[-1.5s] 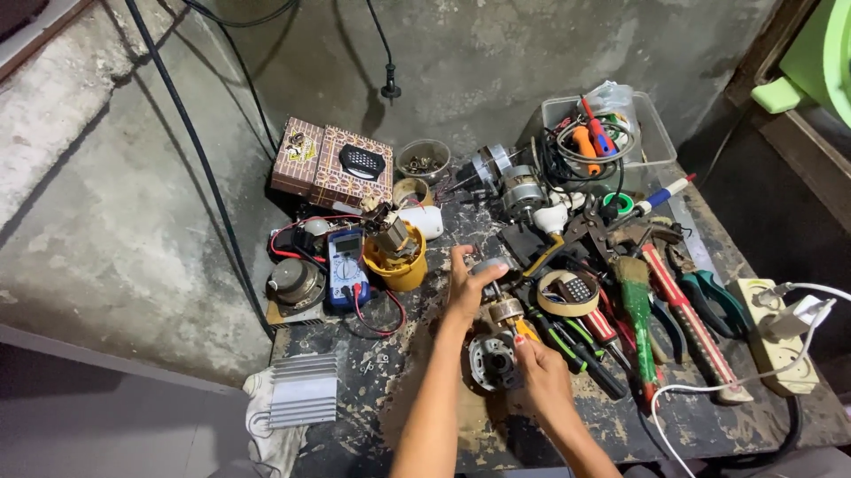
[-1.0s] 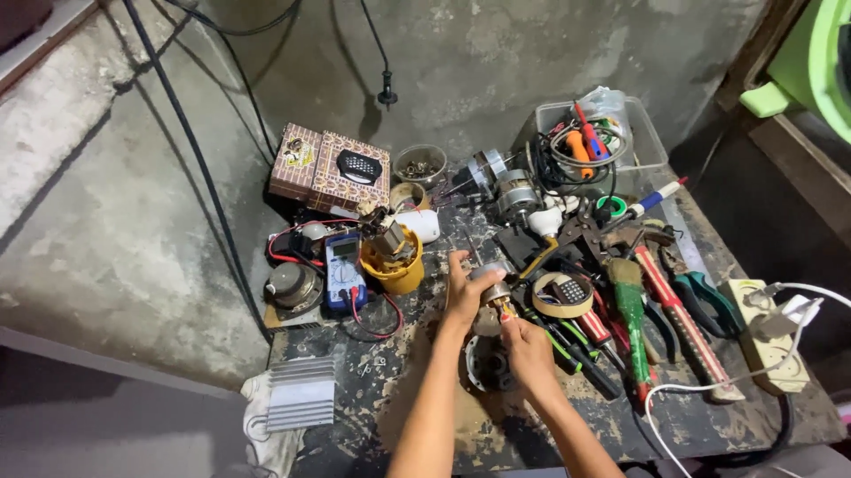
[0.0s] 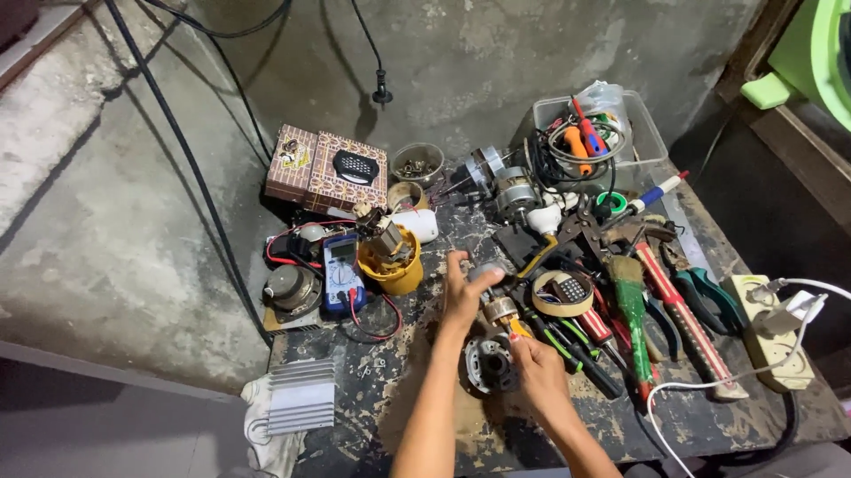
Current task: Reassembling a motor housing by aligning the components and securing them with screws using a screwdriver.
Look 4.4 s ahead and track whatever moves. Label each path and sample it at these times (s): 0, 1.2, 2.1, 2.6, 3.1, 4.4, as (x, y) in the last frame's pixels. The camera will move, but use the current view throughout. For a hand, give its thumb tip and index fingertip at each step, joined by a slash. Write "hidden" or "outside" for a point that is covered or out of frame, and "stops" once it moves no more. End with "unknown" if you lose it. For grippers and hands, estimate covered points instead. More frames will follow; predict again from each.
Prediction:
yellow-handled pliers: (516, 329) (520, 334) (522, 336) (512, 326) (506, 313) (522, 336)
right hand: (516, 335)/(527, 366) (517, 339)/(528, 371) (517, 343)/(518, 374) (510, 335)/(517, 364) (508, 322)/(510, 350) (521, 344)/(532, 376)

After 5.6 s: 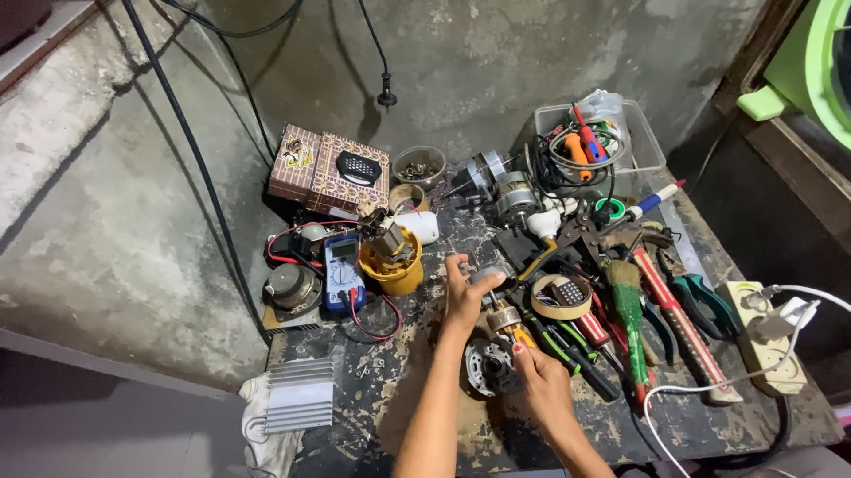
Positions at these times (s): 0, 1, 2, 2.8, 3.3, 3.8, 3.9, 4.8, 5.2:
silver motor end cover: (487, 276) (491, 280) (491, 278) (504, 276) (502, 273) (503, 271) (499, 269) (491, 269) (488, 270)
motor rotor with shaft: (504, 319) (501, 312) (497, 298) (509, 313) (504, 293) (506, 293) (502, 290) (497, 289) (501, 311)
yellow-handled pliers: (521, 339) (518, 331) (506, 317) (520, 334) (505, 317) (507, 316) (505, 313) (503, 309) (518, 332)
left hand: (497, 276)/(470, 260) (503, 279)/(478, 263) (502, 278)/(475, 260) (514, 276)/(483, 260) (516, 273)/(483, 256) (516, 271)/(484, 257) (511, 268)/(479, 255) (502, 266)/(475, 257) (500, 267)/(474, 256)
right hand: (519, 346)/(526, 379) (517, 340)/(524, 374) (508, 322)/(517, 355) (521, 339)/(533, 372) (516, 324)/(517, 353) (516, 324)/(525, 351) (514, 317)/(523, 345) (508, 314)/(522, 341) (516, 342)/(529, 370)

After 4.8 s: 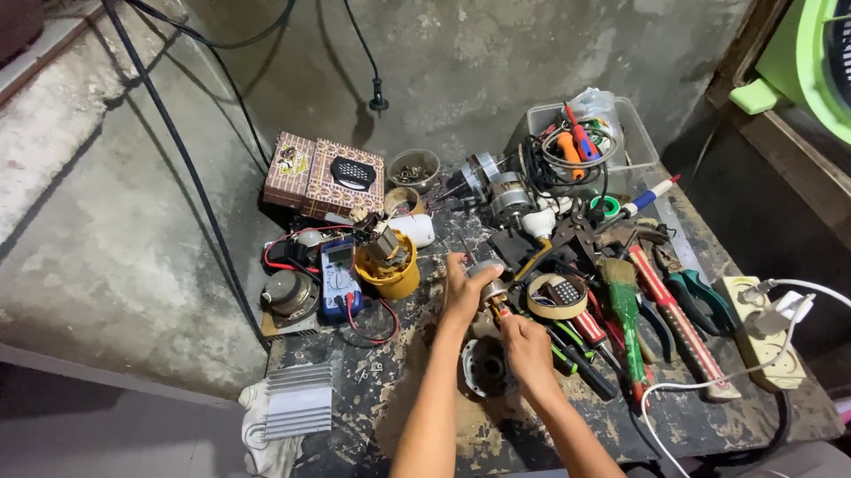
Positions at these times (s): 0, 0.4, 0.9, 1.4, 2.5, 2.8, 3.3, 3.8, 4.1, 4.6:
motor rotor with shaft: (493, 289) (498, 312) (491, 295) (492, 302) (489, 295) (492, 304) (498, 318) (489, 295) (493, 299) (499, 317)
yellow-handled pliers: (500, 309) (515, 332) (498, 313) (505, 321) (501, 315) (505, 322) (518, 338) (500, 313) (504, 316) (517, 337)
right hand: (505, 314)/(519, 341) (513, 342)/(527, 370) (503, 314)/(516, 347) (506, 329)/(517, 359) (500, 319)/(506, 351) (505, 333)/(520, 361) (513, 347)/(525, 379) (502, 324)/(514, 349) (508, 328)/(520, 357) (514, 346)/(527, 377)

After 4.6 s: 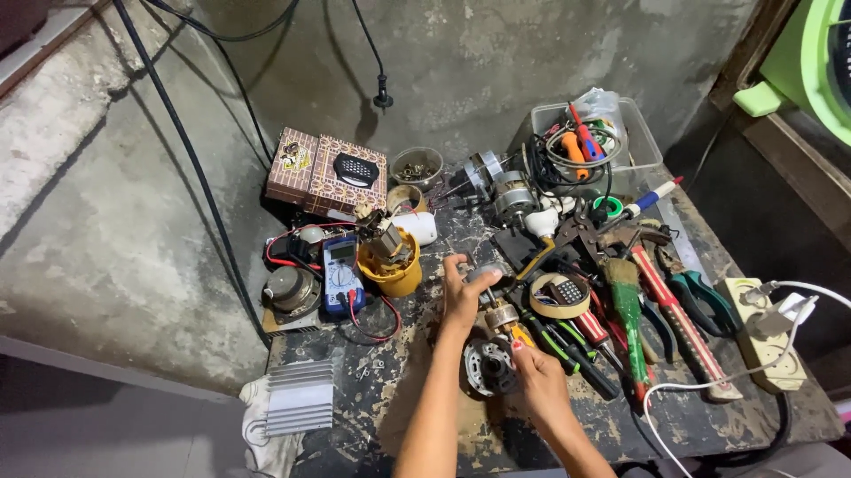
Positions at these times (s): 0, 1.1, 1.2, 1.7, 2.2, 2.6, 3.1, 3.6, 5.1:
silver motor end cover: (484, 274) (482, 274) (482, 273) (483, 274) (490, 278) (487, 277) (496, 283) (490, 279) (452, 291)
motor rotor with shaft: (501, 316) (496, 306) (498, 310) (501, 315) (497, 302) (503, 319) (501, 301) (498, 304) (472, 310)
yellow-handled pliers: (520, 336) (510, 325) (513, 329) (518, 334) (503, 321) (517, 341) (505, 321) (506, 327) (502, 330)
left hand: (493, 273)/(469, 260) (492, 271)/(469, 260) (492, 272)/(469, 259) (494, 275)/(471, 260) (500, 277)/(474, 258) (498, 277)/(474, 259) (508, 285)/(483, 263) (502, 279)/(475, 259) (460, 303)/(436, 282)
right hand: (516, 346)/(530, 376) (509, 334)/(522, 366) (511, 338)/(526, 370) (515, 342)/(525, 375) (507, 335)/(517, 363) (515, 351)/(524, 382) (509, 327)/(516, 354) (509, 337)/(515, 364) (512, 317)/(510, 327)

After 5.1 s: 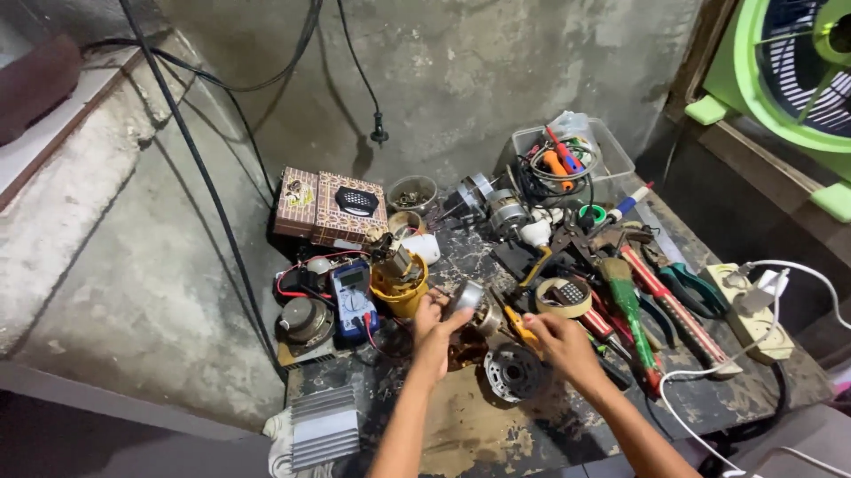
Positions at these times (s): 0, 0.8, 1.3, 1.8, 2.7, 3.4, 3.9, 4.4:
silver motor end cover: (465, 301) (489, 287) stops
motor rotor with shaft: (487, 317) (501, 309) stops
black-handled screwdriver: (613, 372) (613, 372) (613, 372) (612, 366) (610, 356) (554, 337) (554, 323) (561, 309)
left hand: (475, 311)/(448, 295) (494, 285)/(462, 277) (493, 286)/(464, 278) (493, 286)/(468, 281) stops
right hand: (523, 320)/(522, 331) (553, 357)/(556, 353) (516, 347)/(517, 334) (590, 334)/(593, 327) (602, 376)/(609, 359) (567, 347)/(560, 341) (572, 329)/(562, 330) (577, 310)/(569, 311)

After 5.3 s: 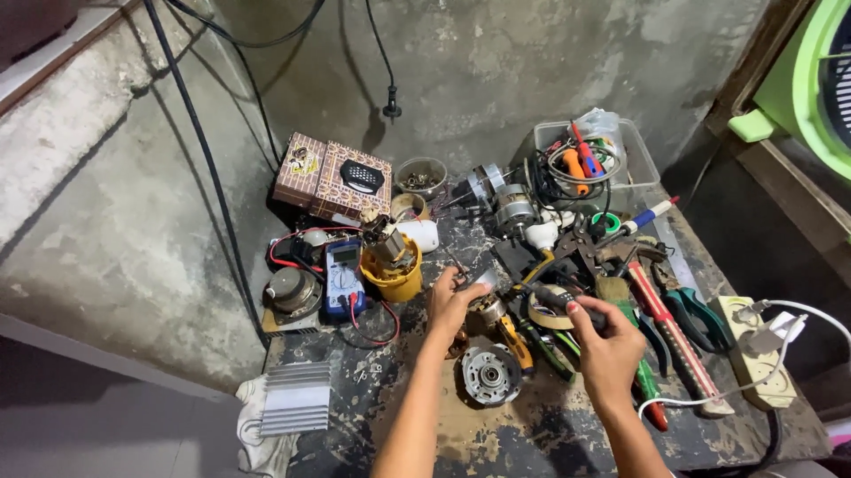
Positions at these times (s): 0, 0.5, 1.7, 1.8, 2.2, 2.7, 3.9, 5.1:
black-handled screwdriver: (558, 300) (520, 283) (523, 326) (527, 318) (523, 327) (516, 331) (529, 316) (525, 324)
left hand: (487, 284)/(457, 267) (489, 288)/(469, 272) (486, 286)/(455, 271) (485, 286)/(455, 271) (485, 287)/(457, 272) (486, 286)/(462, 276) (490, 273)/(436, 261) (492, 274)/(437, 262)
right hand: (572, 306)/(574, 301) (517, 289)/(526, 278) (534, 334)/(535, 321) (539, 327)/(542, 317) (528, 335)/(532, 322) (529, 340)/(532, 329) (542, 333)/(545, 325) (535, 336)/(537, 336)

